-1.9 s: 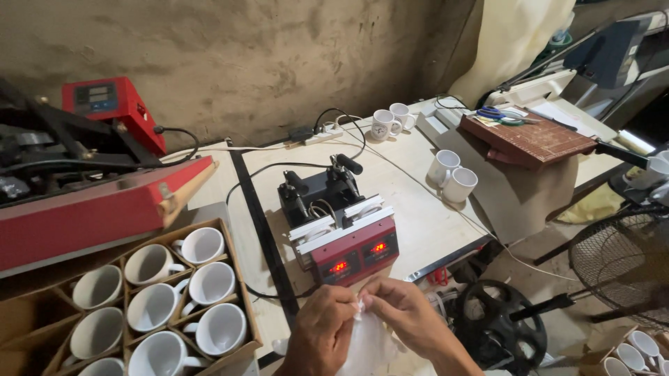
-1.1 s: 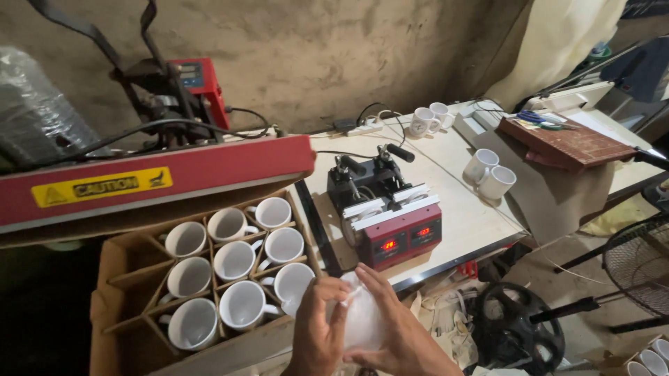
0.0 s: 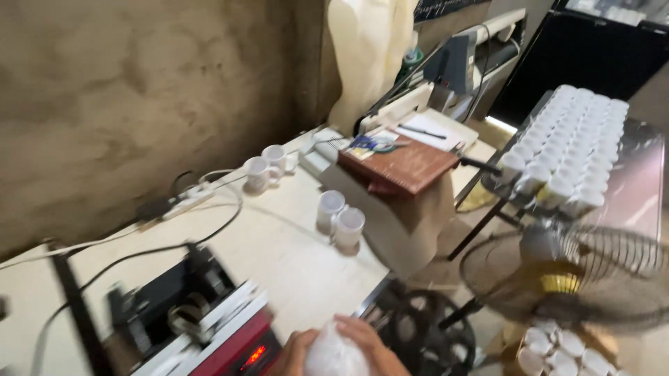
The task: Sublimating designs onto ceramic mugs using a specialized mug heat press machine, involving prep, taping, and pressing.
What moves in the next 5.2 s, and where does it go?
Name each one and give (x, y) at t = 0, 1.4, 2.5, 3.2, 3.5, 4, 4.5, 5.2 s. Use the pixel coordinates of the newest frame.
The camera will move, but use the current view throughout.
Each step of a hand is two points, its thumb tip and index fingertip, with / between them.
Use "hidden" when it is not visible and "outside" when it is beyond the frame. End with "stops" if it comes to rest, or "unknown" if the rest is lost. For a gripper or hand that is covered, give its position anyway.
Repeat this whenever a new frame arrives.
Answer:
white plastic bag: (334, 355) (407, 143) (414, 102) (406, 115) hidden hidden hidden hidden
left hand: (322, 358)/(313, 334) (405, 141)/(392, 141) (417, 144)/(411, 146) (411, 137)/(404, 140) (381, 155)/(375, 156) (306, 222)/(302, 223) outside outside
right hand: (347, 365)/(341, 330) (414, 152)/(405, 135) (417, 93)/(431, 99) (409, 111)/(422, 106) (394, 86)/(395, 89) (354, 128)/(345, 130) (243, 312)/(229, 315) outside

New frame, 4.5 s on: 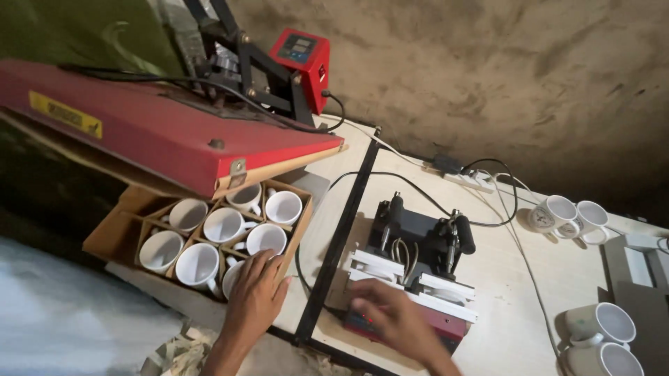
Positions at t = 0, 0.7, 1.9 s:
left hand: (288, 278)/(280, 257) (245, 280)/(243, 245) (175, 251)/(174, 234)
right hand: (360, 302)/(354, 290) (241, 297)/(241, 277) (222, 233)/(235, 231)

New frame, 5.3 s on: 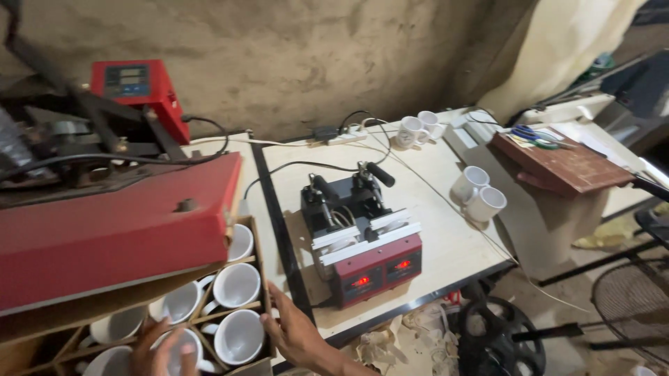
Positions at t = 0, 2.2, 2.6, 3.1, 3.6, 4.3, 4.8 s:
cardboard box of white mugs: (152, 313) (260, 258) stops
left hand: (195, 373)/(191, 357) (425, 264)/(422, 265) (443, 235)/(443, 234) (396, 190)/(390, 182) (350, 205)/(339, 190) (356, 204)/(348, 187) (353, 207)/(340, 193)
right hand: (265, 317)/(271, 281) (470, 256)/(462, 257) (476, 237)/(468, 235) (432, 189)/(425, 184) (400, 187)/(393, 177) (434, 192)/(428, 185) (500, 181)/(500, 180)

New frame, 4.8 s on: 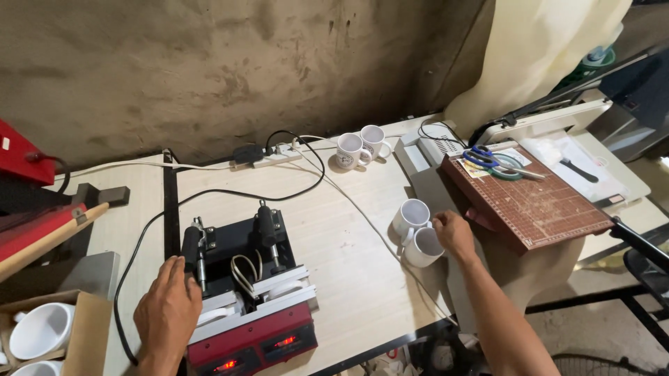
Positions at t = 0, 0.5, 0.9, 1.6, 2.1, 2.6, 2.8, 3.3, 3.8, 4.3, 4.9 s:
white ceramic mug: (411, 218) (414, 214) (387, 220) (369, 251) (360, 255) (341, 255) (338, 251) (336, 244) (337, 243) stops
white ceramic mug: (423, 247) (423, 247) (423, 247) (423, 247) (423, 247) (379, 223) (376, 228) (369, 235) stops
left hand: (190, 280)/(177, 260) (193, 277)/(178, 260) (345, 270)/(344, 259) (359, 263)/(361, 274) (354, 268)/(359, 275) (344, 267)/(348, 273) (340, 262)/(344, 271) (338, 257)/(342, 264) (339, 255)/(343, 262) (344, 256)/(343, 261) (359, 269)/(342, 266)
right hand: (433, 219)/(436, 216) (399, 222)/(425, 200) (377, 232)/(397, 206) (433, 226)/(419, 210) (433, 223)/(429, 223) (396, 233)/(396, 233) (386, 242)/(385, 248) (373, 248)/(375, 254) (373, 248)/(374, 259) (375, 248)/(372, 261) (373, 255)/(372, 257)

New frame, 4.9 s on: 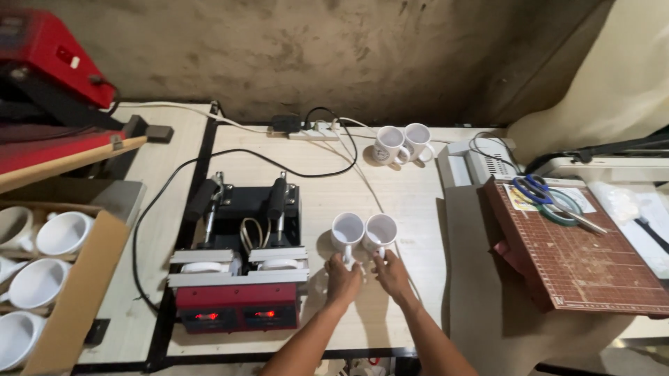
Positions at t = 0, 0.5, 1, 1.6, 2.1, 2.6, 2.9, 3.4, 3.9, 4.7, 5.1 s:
left hand: (357, 262)/(342, 254) (329, 255)/(331, 256) (189, 233)/(184, 219) (192, 240)/(184, 213) (194, 240)/(185, 215) (193, 240)/(184, 216) (192, 240)/(184, 216) (190, 240)/(182, 216) (180, 262)/(174, 234) (220, 366)/(210, 322) (219, 363)/(208, 322)
right hand: (375, 252)/(375, 254) (380, 257)/(383, 254) (371, 281)/(370, 275) (285, 278)/(288, 266) (246, 253)/(252, 223) (244, 252)/(251, 224) (253, 281)/(262, 257) (263, 361)/(273, 322) (261, 363)/(274, 323) stops

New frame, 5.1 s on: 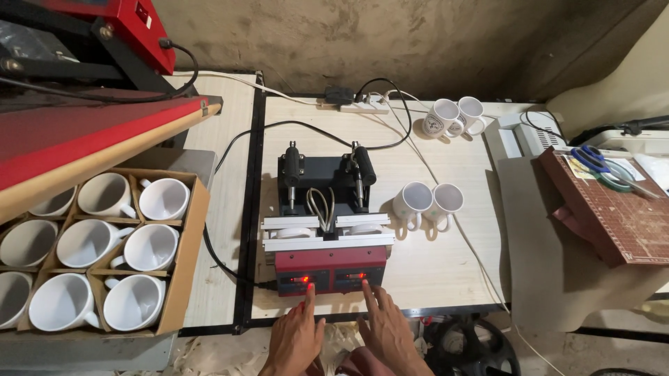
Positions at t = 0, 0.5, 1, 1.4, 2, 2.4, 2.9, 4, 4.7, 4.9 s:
black mug press lever: (365, 166) (365, 166) (365, 166) (365, 166) (365, 166) (365, 166) (363, 166) (359, 99) (345, 135) (345, 135)
left hand: (322, 322)/(306, 285) (322, 324)/(307, 288) (322, 325)/(307, 290) (322, 326)/(305, 289) (323, 324)/(307, 287) (323, 326)/(308, 289) (348, 290)/(342, 260) (351, 273)/(348, 271) (321, 297)/(312, 274) (323, 295)/(315, 273)
right hand: (359, 320)/(370, 282) (358, 321)/(369, 281) (355, 324)/(366, 287) (356, 323)/(368, 284) (358, 323)/(369, 284) (362, 310)/(370, 282) (361, 196)/(370, 160) (352, 104)/(364, 95) (301, 194)/(287, 160) (288, 184)/(291, 153)

